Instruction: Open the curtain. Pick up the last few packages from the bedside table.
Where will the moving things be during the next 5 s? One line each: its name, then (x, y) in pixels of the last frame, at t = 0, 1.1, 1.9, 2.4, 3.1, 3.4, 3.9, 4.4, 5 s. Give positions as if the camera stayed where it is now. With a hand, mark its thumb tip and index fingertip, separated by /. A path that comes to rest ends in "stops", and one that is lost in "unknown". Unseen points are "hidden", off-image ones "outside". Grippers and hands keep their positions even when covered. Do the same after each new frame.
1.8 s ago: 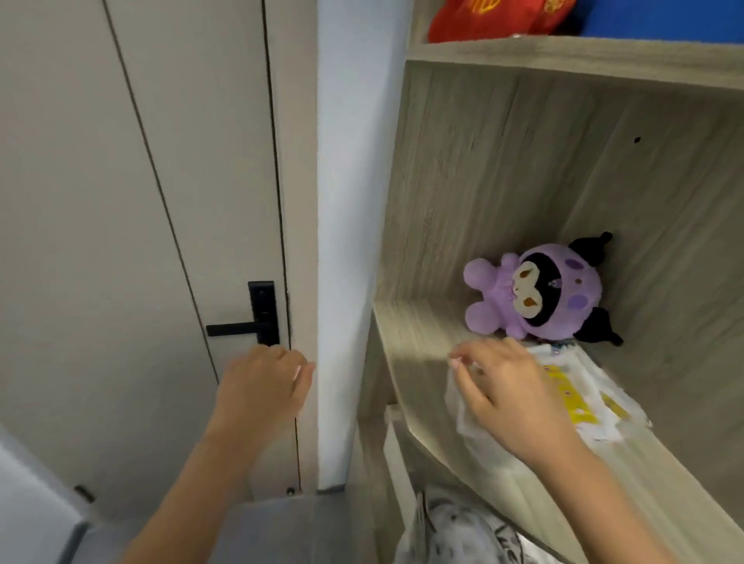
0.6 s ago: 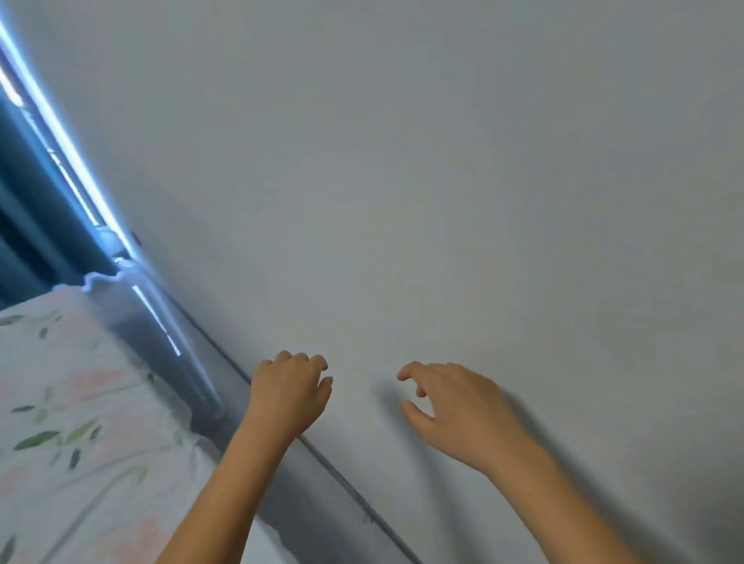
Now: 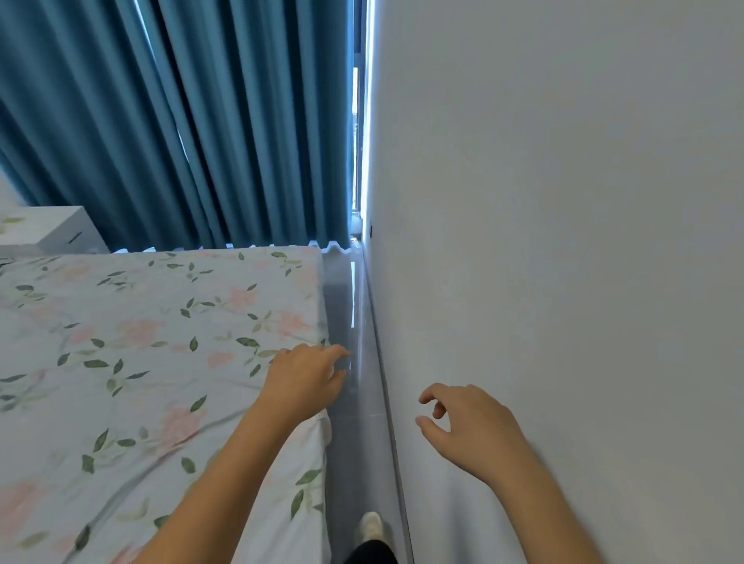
left hand: (345, 360)/(348, 343) (285, 201)/(285, 202) (277, 142)/(278, 146) (235, 128)/(235, 130) (140, 126)/(136, 129) (90, 134)/(87, 139) (11, 147)/(10, 152) outside outside
right hand: (414, 405)/(410, 386) (326, 192)/(326, 191) (312, 144)/(311, 141) (259, 125)/(253, 121) (152, 126)/(145, 126) (102, 133)/(96, 134) (39, 150)/(35, 153) outside/(6, 192) outside/(5, 221)

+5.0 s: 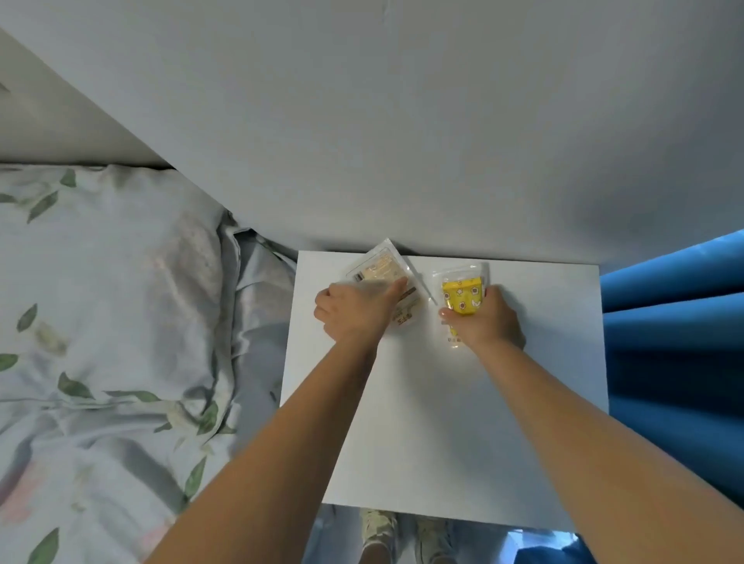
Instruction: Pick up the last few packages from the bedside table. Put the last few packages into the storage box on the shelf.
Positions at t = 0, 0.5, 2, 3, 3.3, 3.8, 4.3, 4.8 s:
left hand: (404, 278)/(341, 288) (399, 292)/(371, 259) unknown

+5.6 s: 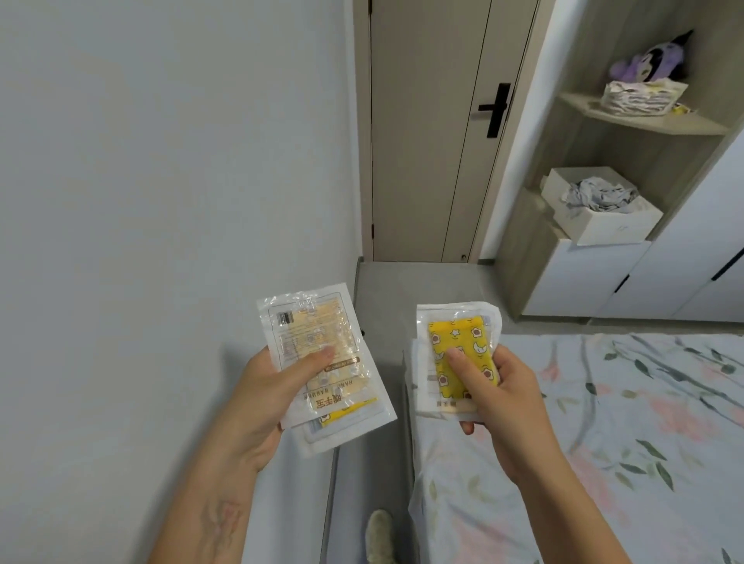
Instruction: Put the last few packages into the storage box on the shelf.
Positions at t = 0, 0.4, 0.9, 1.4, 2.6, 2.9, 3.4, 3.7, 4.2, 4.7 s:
yellow patterned packet: (460, 358) (457, 221) (450, 155) (473, 98) (618, 73) (670, 57) (657, 74) (657, 78) (660, 51) (660, 51)
small stack of beige printed packets: (325, 365) (369, 226) (383, 159) (430, 98) (582, 80) (620, 76) (629, 77) (633, 75) stops
left hand: (332, 353)/(334, 335) (375, 214)/(378, 207) (387, 151)/(389, 146) (435, 94)/(436, 92) (589, 77)/(593, 75) (623, 73)/(622, 71) (631, 75)/(626, 74) (634, 78)/(622, 65) (630, 84)/(635, 66) (631, 77)/(634, 64)
right hand: (450, 354)/(448, 354) (448, 226)/(446, 228) (447, 159)/(446, 163) (471, 103)/(470, 108) (627, 73)/(617, 81) (671, 50)/(676, 68) (655, 75)/(668, 78) (655, 79)/(665, 83) (634, 82)/(634, 76) (626, 77)/(632, 70)

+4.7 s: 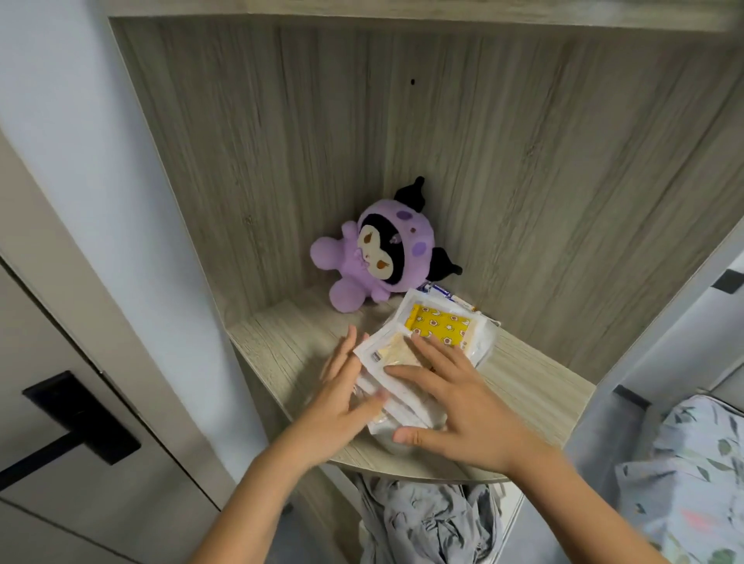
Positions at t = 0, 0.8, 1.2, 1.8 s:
left hand: (393, 386)/(376, 329) (406, 421)/(371, 315) (415, 436)/(393, 330) (405, 412)/(410, 357)
right hand: (392, 432)/(384, 362) (398, 396)/(391, 345) (430, 323)/(441, 286) (436, 334)/(451, 302)

